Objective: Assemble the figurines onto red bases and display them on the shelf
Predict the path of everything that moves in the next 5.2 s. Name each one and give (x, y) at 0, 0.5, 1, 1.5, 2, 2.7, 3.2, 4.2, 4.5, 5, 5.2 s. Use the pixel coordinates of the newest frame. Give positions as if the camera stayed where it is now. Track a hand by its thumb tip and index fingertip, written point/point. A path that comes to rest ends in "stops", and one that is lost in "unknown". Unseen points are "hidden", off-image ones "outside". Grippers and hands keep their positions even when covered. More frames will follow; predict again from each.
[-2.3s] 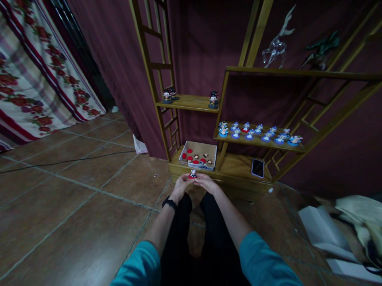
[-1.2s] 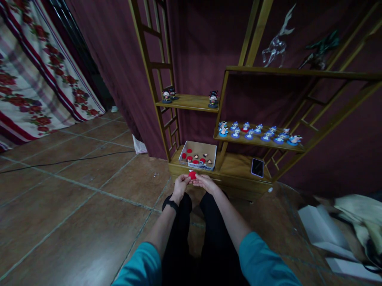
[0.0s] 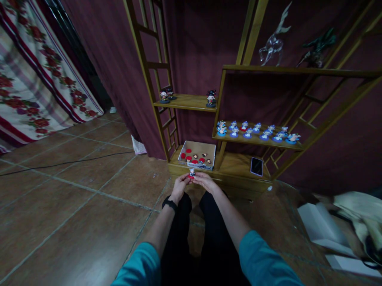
small white figurine on red base: (192, 174) (193, 173) (192, 176) (193, 177) (192, 178) (195, 180) (195, 181) (197, 183) stops

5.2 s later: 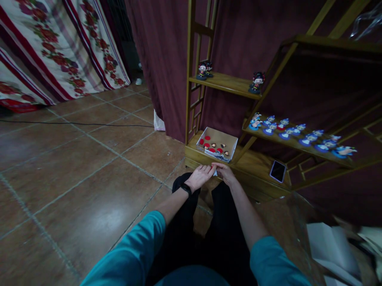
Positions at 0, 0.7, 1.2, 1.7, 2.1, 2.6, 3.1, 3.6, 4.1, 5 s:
small white figurine on red base: (215, 172) (213, 170) (210, 166) (210, 163) stops
left hand: (210, 174)/(216, 167) (206, 173)/(214, 164) (208, 171)/(211, 162) (211, 169)/(211, 166) (211, 168)/(212, 165) (211, 168)/(212, 164) (210, 168)/(211, 163) (210, 167)/(208, 164) (208, 165)/(209, 163) (208, 164)/(207, 163)

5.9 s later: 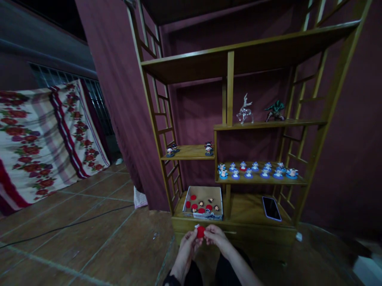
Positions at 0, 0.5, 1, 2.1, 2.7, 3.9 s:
small white figurine on red base: (199, 230) (199, 228) (197, 228) (196, 228) (189, 209) (182, 149)
left hand: (198, 232)/(195, 236) (196, 232)/(195, 232) (196, 234)/(196, 229) (193, 233)/(193, 227) (188, 232)/(189, 224) (187, 232)/(187, 226)
right hand: (205, 232)/(207, 234) (204, 232)/(204, 232) (205, 229)/(203, 228) (202, 230)/(202, 230) (193, 211)/(195, 209) (181, 151)/(184, 149)

